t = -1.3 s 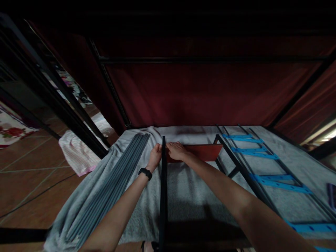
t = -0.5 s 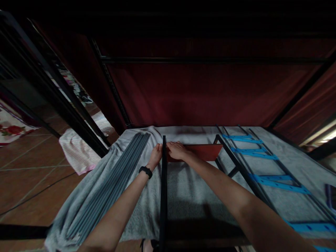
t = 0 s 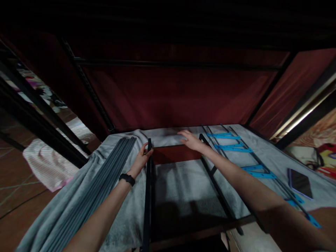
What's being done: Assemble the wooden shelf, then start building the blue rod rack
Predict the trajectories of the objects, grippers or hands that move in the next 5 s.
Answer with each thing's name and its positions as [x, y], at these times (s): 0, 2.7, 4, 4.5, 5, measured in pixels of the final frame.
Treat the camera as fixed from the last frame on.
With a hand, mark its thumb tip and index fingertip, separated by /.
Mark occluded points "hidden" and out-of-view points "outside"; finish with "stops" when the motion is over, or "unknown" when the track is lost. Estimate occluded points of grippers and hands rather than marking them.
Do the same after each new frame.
left hand: [154, 150]/[150, 144] [162, 149]/[161, 150] [162, 149]/[162, 150] [163, 149]/[162, 147] [149, 151]/[152, 151]

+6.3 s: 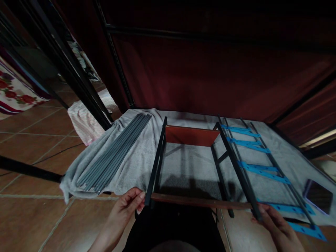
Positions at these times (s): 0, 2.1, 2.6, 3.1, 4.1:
right hand: [259, 210]/[255, 208] [257, 203]/[251, 203] [257, 203]/[254, 209] [257, 192]/[251, 194] [226, 138]/[223, 139]

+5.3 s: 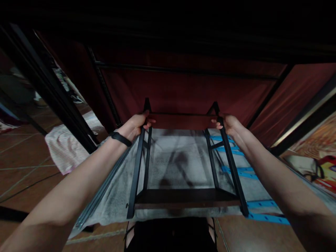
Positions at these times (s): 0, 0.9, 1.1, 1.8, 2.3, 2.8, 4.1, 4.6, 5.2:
two-tier wooden shelf with black metal frame: [184, 150] [182, 138] [183, 142] [181, 145] [184, 146] stops
left hand: [151, 110]/[151, 115] [142, 135]/[147, 132] [141, 145]/[146, 139] [137, 147]/[142, 140] [140, 151]/[144, 142] [143, 151]/[137, 142] unknown
right hand: [219, 116]/[218, 116] [244, 131]/[230, 134] [249, 140]/[234, 140] [250, 143]/[233, 142] [253, 145]/[237, 143] [251, 146]/[243, 144] [250, 148]/[247, 147] [249, 148]/[248, 149] [253, 141]/[248, 140]

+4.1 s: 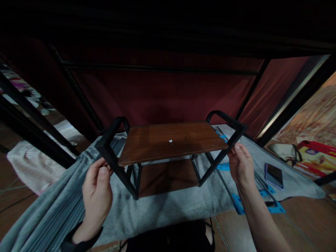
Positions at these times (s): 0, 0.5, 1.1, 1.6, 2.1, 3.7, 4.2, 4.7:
right hand: [236, 146]/[233, 145] [234, 147]/[233, 147] [238, 139]/[234, 138] [212, 120]/[212, 122] [209, 120]/[211, 123] unknown

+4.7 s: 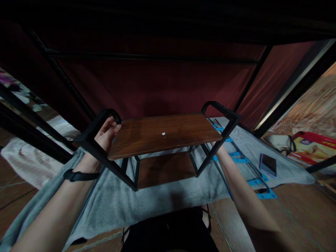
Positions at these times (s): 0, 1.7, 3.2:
right hand: [207, 131]/[205, 133] [202, 161]/[198, 161] [205, 158]/[197, 158]

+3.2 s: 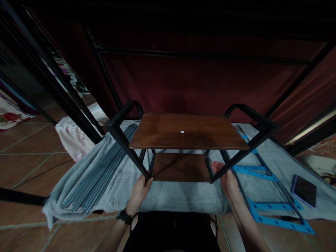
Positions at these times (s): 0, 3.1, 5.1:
right hand: [226, 165]/[216, 163] [205, 163]/[205, 164] [204, 162]/[202, 160]

